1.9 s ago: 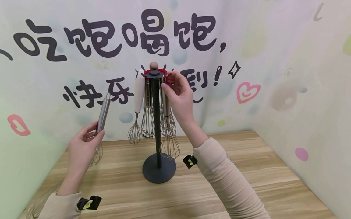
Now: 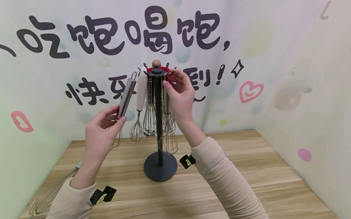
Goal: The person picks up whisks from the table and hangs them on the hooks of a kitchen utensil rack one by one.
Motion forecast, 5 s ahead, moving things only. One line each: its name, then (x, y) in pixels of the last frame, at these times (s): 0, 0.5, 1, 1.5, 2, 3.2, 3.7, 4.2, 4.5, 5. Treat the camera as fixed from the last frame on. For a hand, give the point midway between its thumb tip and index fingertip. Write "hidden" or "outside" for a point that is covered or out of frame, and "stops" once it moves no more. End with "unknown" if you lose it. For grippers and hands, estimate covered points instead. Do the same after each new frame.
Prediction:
steel-handled whisk: (122, 113) (125, 111) (129, 109) (133, 111) (137, 113) (146, 110) stops
left hand: (122, 112) (126, 108) (129, 107) (133, 108) (136, 111) (145, 114) (137, 114) (119, 116) (110, 120) (93, 131)
right hand: (167, 76) (166, 77) (166, 77) (166, 77) (166, 77) (164, 76) (164, 75) (159, 76) (161, 75) (166, 74)

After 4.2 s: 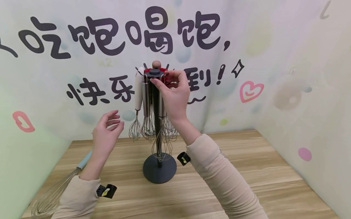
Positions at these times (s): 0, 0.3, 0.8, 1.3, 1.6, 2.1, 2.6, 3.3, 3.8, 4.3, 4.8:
large whisk with light blue handle: (71, 175) (71, 175) (71, 175) (71, 175) (71, 175) (71, 175) (71, 175) (78, 169) (79, 168) (78, 166) (82, 158)
left hand: (120, 116) (111, 120) (94, 131) (85, 145) (82, 150) (81, 156) (81, 160) (80, 164) (81, 166) (80, 162) (84, 154)
right hand: (160, 77) (161, 76) (166, 74) stops

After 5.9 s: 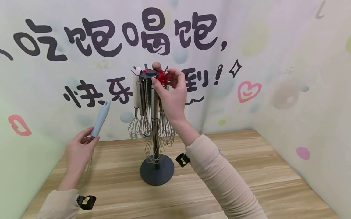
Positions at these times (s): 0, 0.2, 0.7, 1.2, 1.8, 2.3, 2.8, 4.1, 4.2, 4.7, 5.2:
large whisk with light blue handle: (92, 139) (96, 134) (103, 129) (107, 125) (113, 123) (119, 122) (121, 121) (122, 121) (122, 121) (124, 121) (126, 121)
left hand: (96, 131) (99, 126) (105, 121) (109, 117) (115, 116) (121, 116) (124, 115) (125, 115) (125, 115) (126, 115) (128, 116)

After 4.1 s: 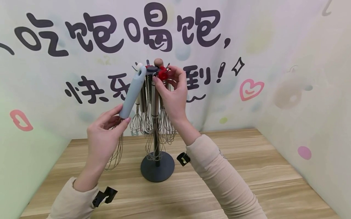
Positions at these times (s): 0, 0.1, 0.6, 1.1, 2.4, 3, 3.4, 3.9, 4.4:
large whisk with light blue handle: (123, 118) (123, 118) (125, 119) (127, 118) (139, 118) stops
left hand: (126, 112) (126, 112) (127, 112) (129, 113) (141, 114) (141, 116) (140, 114) (130, 112) (119, 114)
right hand: (161, 73) (161, 73) (161, 73) (161, 73) (161, 73) (162, 74) (165, 75) (180, 74) (190, 84)

